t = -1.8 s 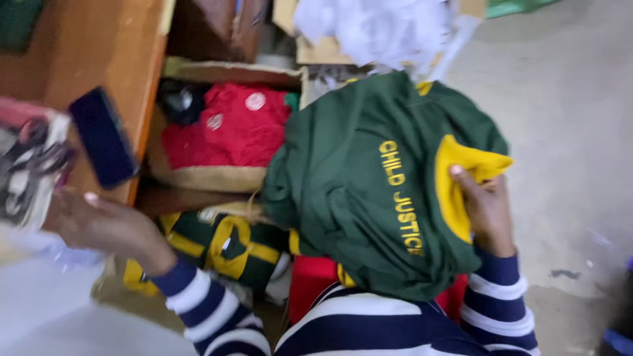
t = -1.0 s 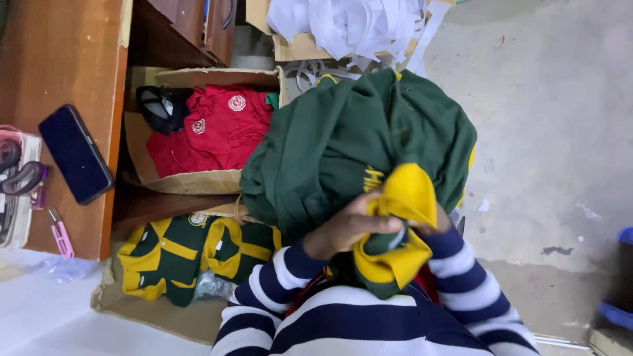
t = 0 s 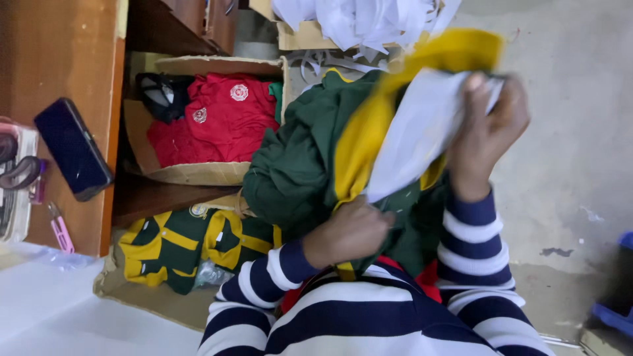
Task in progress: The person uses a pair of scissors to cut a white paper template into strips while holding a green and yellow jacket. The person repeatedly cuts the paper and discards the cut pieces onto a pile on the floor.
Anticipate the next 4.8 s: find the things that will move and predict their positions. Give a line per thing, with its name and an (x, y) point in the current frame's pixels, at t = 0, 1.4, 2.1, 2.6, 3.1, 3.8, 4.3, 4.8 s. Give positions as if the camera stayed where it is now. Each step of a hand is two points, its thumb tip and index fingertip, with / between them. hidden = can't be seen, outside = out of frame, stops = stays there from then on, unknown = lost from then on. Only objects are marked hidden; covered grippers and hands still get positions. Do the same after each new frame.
green and yellow embroidered shirt: (396, 173) (372, 144) (391, 157) (389, 163) (390, 142) (388, 155) (386, 138) (377, 122)
white paper backing sheet: (420, 129) (396, 155) (401, 157) (394, 161) (360, 168) (398, 150) (415, 170) (409, 130)
torn white paper strip: hidden hidden hidden hidden hidden hidden (368, 124) (307, 128)
left hand: (381, 232)/(382, 232) (364, 215)/(359, 223) (366, 195)/(365, 198) (358, 195)/(361, 204) (110, 222)/(157, 267) (375, 182)/(372, 174) (364, 177)/(359, 172) (317, 154)/(333, 144)
right hand: (482, 80)/(486, 115) (414, 158)/(406, 176) (381, 190)/(395, 184) (365, 193)/(375, 193) (366, 191)/(375, 177) (381, 190)/(395, 207) (449, 203)/(459, 224) (408, 150)/(426, 135)

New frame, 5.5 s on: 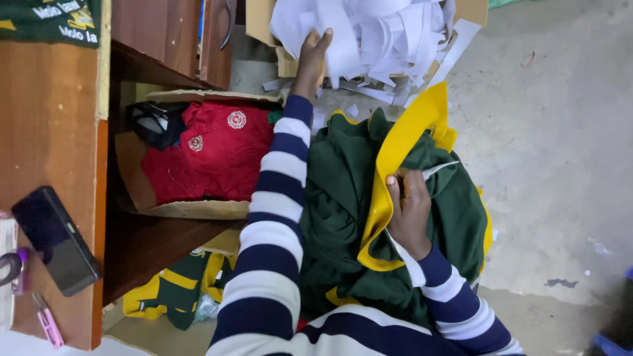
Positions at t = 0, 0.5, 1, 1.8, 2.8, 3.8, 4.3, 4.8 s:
large dark-handled scissors: (8, 267) (8, 267) (8, 267) (241, 305) (397, 281) (359, 314) (371, 301) (375, 278)
green and yellow embroidered shirt: (420, 198) (429, 221) (410, 218) (418, 227) (418, 227) (407, 227) (411, 227) (406, 227)
white paper backing sheet: (420, 193) (422, 219) (421, 202) (415, 204) (415, 204) (405, 209) (412, 216) (407, 216)
left hand: (339, 13)/(315, 13) (258, 225)/(264, 215) outside outside (381, 320)/(363, 287) outside/(348, 352) outside/(361, 335) (383, 336)/(373, 320)
right hand: (393, 184)/(394, 186) (440, 198)/(435, 197) (420, 241)/(415, 241) outside/(319, 300) (382, 313)/(369, 285) (417, 265)/(412, 281) (423, 276)/(412, 292) (402, 291)/(389, 297)

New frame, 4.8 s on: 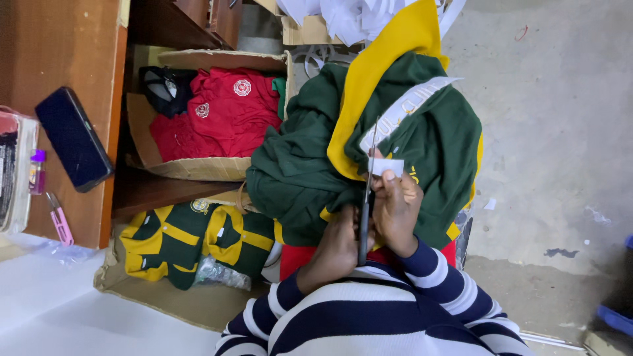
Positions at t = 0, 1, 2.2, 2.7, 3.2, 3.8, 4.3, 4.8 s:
large dark-handled scissors: (367, 193) (412, 78) (384, 167) (363, 184) (358, 187) (385, 167) (395, 116) (412, 106)
green and yellow embroidered shirt: (396, 138) (401, 153) (411, 145) (410, 136) (412, 132) (414, 133) (401, 138) (398, 138)
white paper backing sheet: (396, 117) (413, 137) (420, 160) (416, 150) (417, 149) (401, 153) (386, 148) (395, 148)
small white paper scrap: hidden hidden hidden hidden hidden (416, 170) (447, 159) (430, 146)
left hand: (374, 241)/(365, 229) (407, 125)/(400, 119) (382, 210)/(374, 191) (331, 224)/(328, 202) (326, 221)/(325, 200) (343, 202)/(341, 181) (360, 147)/(357, 126) (390, 147)/(372, 120)
right hand: (389, 176)/(378, 187) (429, 161)/(425, 158) (443, 167)/(460, 153) (446, 163)/(465, 150) (445, 162)/(465, 153) (413, 174)/(430, 158) (449, 165)/(456, 158) (399, 164)/(393, 163)

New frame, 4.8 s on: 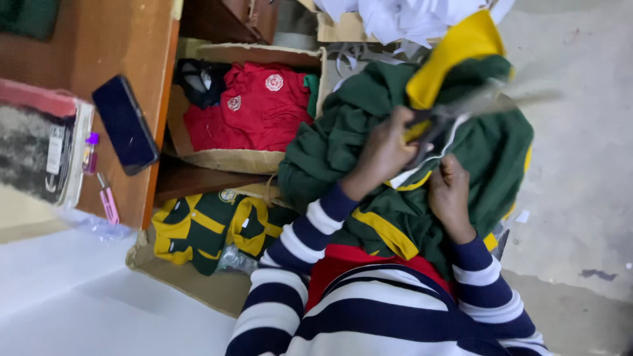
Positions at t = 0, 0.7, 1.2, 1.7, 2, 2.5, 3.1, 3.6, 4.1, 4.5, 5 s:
large dark-handled scissors: (457, 111) (218, 216) (242, 197) (298, 180) (366, 155) (342, 150) (313, 132) (311, 112) (358, 161) (366, 173) (417, 203)
green and yellow embroidered shirt: (440, 143) (231, 182) (254, 192) stops
green and yellow embroidered shirt: hidden (416, 154) (416, 154) (416, 154) (401, 160) (412, 177) (406, 173) (415, 177) (398, 157) (397, 157) (388, 161)
white paper backing sheet: hidden hidden hidden hidden hidden hidden (382, 211) (417, 140) (453, 125) (437, 158) (448, 160)
small white paper scrap: (473, 153) (449, 134) hidden hidden hidden hidden hidden hidden hidden hidden hidden
left hand: (429, 152)/(412, 123) (201, 249)/(190, 237) (230, 230)/(215, 227) (307, 215)/(295, 198) (385, 199)/(366, 176) (385, 219)/(383, 186) (349, 181)/(345, 158) (365, 161)/(340, 143) (380, 193)/(369, 179) (398, 221)/(377, 197) (407, 228)/(395, 217)
right hand: (436, 169)/(430, 168) (453, 137)/(444, 134) (486, 2)/outside (470, 152)/(486, 151) (380, 216)/(376, 199) (389, 203)/(378, 193) (409, 173)/(407, 157) (437, 139)/(447, 128) (498, 80)/(501, 82) (470, 141)/(492, 139) (420, 176)/(419, 193)

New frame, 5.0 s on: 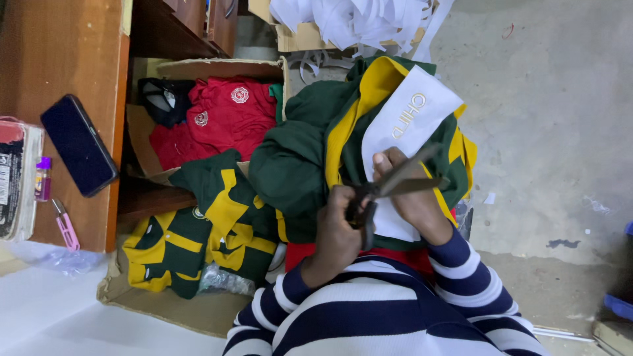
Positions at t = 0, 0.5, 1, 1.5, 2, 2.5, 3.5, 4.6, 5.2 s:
large dark-handled scissors: (381, 188) (381, 188) (362, 162) (284, 61) (326, 53) (335, 250) (352, 218) (362, 209) (366, 203)
green and yellow embroidered shirt: (351, 153) (383, 154) (388, 153) (368, 147) (361, 145) (345, 139) (352, 140) (350, 141) (353, 147)
white paper backing sheet: (404, 143) (440, 157) (433, 161) (386, 151) (381, 132) (386, 126) (399, 141) (401, 154) (395, 170)
left hand: (374, 212)/(362, 204) (388, 233)/(371, 217) (379, 201)/(357, 176) (312, 111)/(295, 103) (353, 58)/(349, 61) (327, 295)/(318, 291) (342, 273)/(332, 265) (353, 264)/(344, 253) (360, 255)/(351, 262)
right hand: (380, 161)/(382, 179) (429, 169)/(416, 173) (404, 201)/(396, 208) (349, 184)/(346, 203) (365, 180)/(360, 197) (381, 167)/(376, 185) (375, 193)/(367, 194) (379, 212)/(375, 220) (375, 236)/(368, 236)

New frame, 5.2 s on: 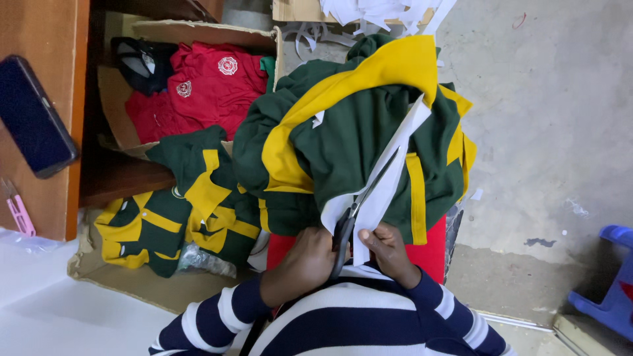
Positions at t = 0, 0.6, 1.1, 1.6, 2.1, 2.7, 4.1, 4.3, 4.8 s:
large dark-handled scissors: (357, 202) (359, 200) (369, 209) (377, 189) (379, 180) (313, 116) (214, 99) outside (399, 219)
green and yellow embroidered shirt: (348, 138) (355, 138) (355, 141) (353, 140) (347, 141) (362, 144) (357, 135) (353, 117) (365, 127)
white paper backing sheet: (391, 168) (407, 166) (401, 167) (400, 170) (390, 171) (382, 111) (357, 104) (371, 100) (442, 99)
left hand: (347, 256)/(336, 262) (333, 241)/(329, 218) (362, 259)/(357, 255) (366, 245)/(353, 236) (385, 231)/(376, 230) (338, 167)/(324, 155) (279, 121)/(260, 111) (306, 14)/outside (386, 257)/(382, 234)
right hand: (364, 237)/(357, 235) (419, 190)/(414, 177) (396, 196)/(412, 193) (391, 206)/(407, 207) (385, 211)/(400, 213) (454, 138)/(471, 131) (449, 108)/(440, 102) (422, 187)/(421, 182) (473, 145)/(444, 152)

